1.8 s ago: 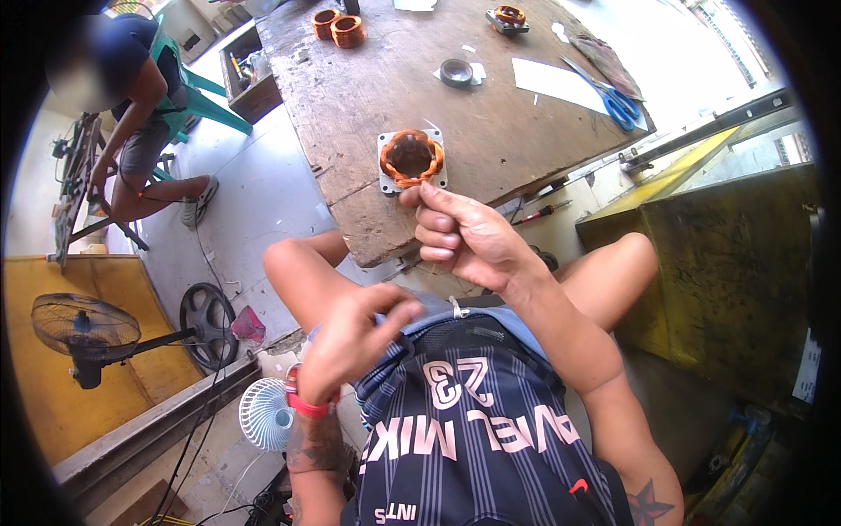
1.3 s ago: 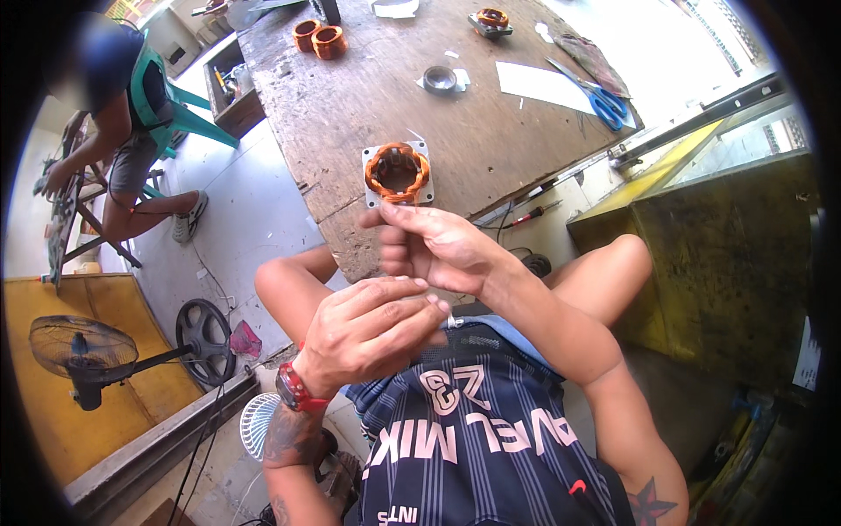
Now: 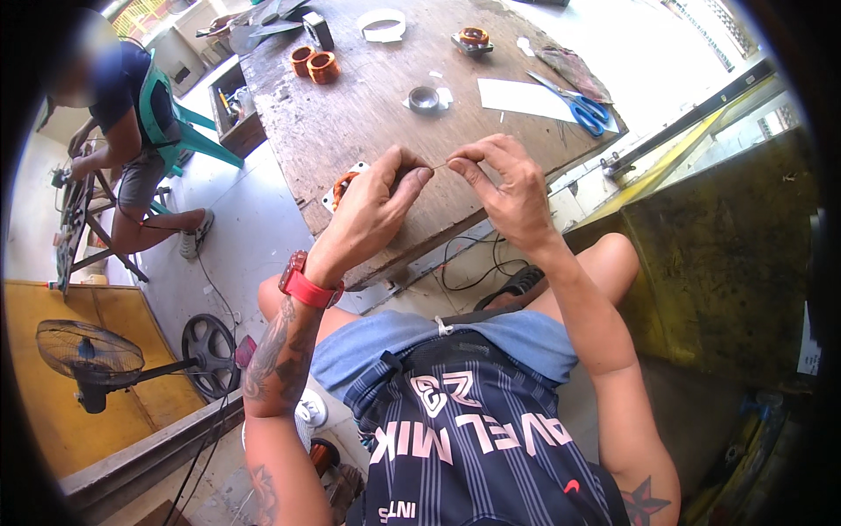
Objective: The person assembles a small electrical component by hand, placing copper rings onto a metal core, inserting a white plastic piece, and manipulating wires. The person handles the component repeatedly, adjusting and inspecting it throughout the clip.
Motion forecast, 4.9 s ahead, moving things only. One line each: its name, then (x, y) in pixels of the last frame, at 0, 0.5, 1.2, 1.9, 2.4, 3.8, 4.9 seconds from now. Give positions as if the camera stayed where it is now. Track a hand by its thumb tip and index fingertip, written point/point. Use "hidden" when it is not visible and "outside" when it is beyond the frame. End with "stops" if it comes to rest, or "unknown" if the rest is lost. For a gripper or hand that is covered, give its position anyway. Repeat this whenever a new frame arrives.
copper-wound stator: (344, 188) (344, 188) (344, 188) (344, 188) (394, 67) (438, 29) (443, 25)
left hand: (426, 173)/(422, 170) (431, 181)/(429, 173) (428, 181)/(426, 171) (400, 212)/(346, 153) (413, 86)/(386, 74) (419, 32)/(423, 21) outside
right hand: (455, 169)/(457, 158) (452, 187)/(456, 175) (450, 172)/(452, 162) (494, 218)/(509, 195) (485, 130)/(502, 117) (497, 138)/(498, 123) (503, 158)/(515, 138)

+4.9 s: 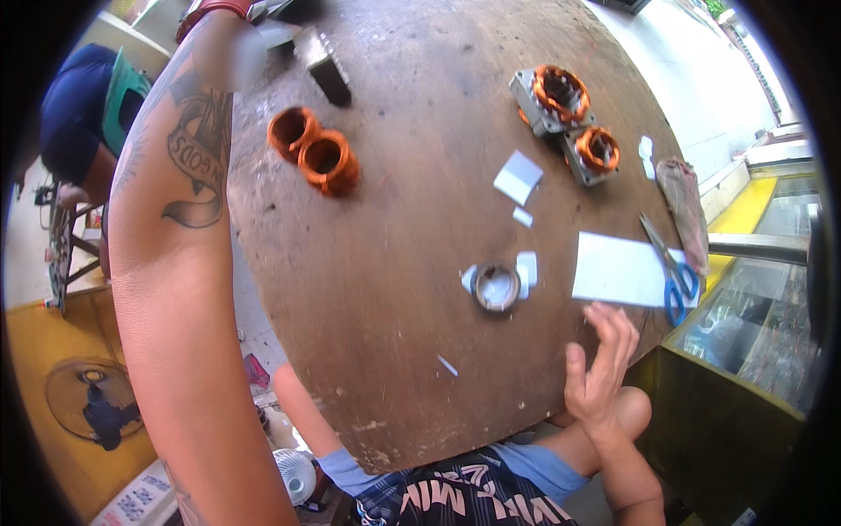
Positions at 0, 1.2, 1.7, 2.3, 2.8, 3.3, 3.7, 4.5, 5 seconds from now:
bare metal stator core: (325, 68) (325, 68) (327, 55) (430, 415) stops
curled white insulation strip: hidden (494, 248) (437, 231) stops
black tape roll: (495, 287) (495, 287) (495, 287) (499, 294) (590, 263) (603, 259) stops
small white insulation piece: hidden hidden hidden hidden (524, 257) (524, 257) (524, 257) (524, 257) (488, 331)
small white insulation piece: hidden hidden hidden hidden (509, 244) (526, 270) (488, 381) hidden hidden
left hand: outside (476, 268)/(500, 230) (353, 67)/(298, 17) (445, 431)/(416, 360) (428, 295)/(426, 273) (364, 369)/(370, 352) (372, 382)/(380, 372) (396, 428)/(370, 400) (481, 287)/(483, 257)
right hand: (567, 345)/(590, 312) (555, 334)/(595, 282) (562, 324)/(601, 273) (491, 285)/(504, 256) (554, 248)/(570, 223) (531, 278)/(531, 255) (494, 407)/(500, 383) (456, 405)/(445, 388) (486, 385)/(499, 346)

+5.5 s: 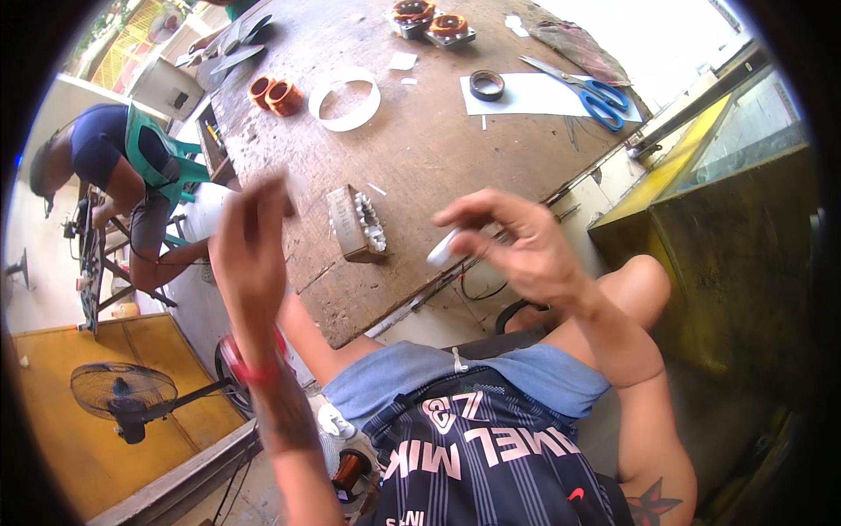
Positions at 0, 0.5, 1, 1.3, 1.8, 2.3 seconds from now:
bare metal stator core: (356, 224) (356, 224) (356, 224) (356, 224) (362, 222) (333, 227)
curled white insulation strip: (344, 100) (344, 100) (344, 100) (344, 100) (344, 100) (360, 92)
small white insulation piece: (443, 249) (366, 297) hidden hidden hidden hidden
left hand: (284, 185)/(284, 170) (347, 311)/(334, 294) (323, 237)/(319, 225) (325, 246)/(320, 227) (384, 265)/(334, 190) (252, 187)/(250, 166)
right hand: (452, 253)/(437, 237) (395, 306)/(397, 278) (436, 212)/(440, 196) (436, 212)/(439, 194) (434, 193)/(433, 176) (378, 110)/(383, 99)

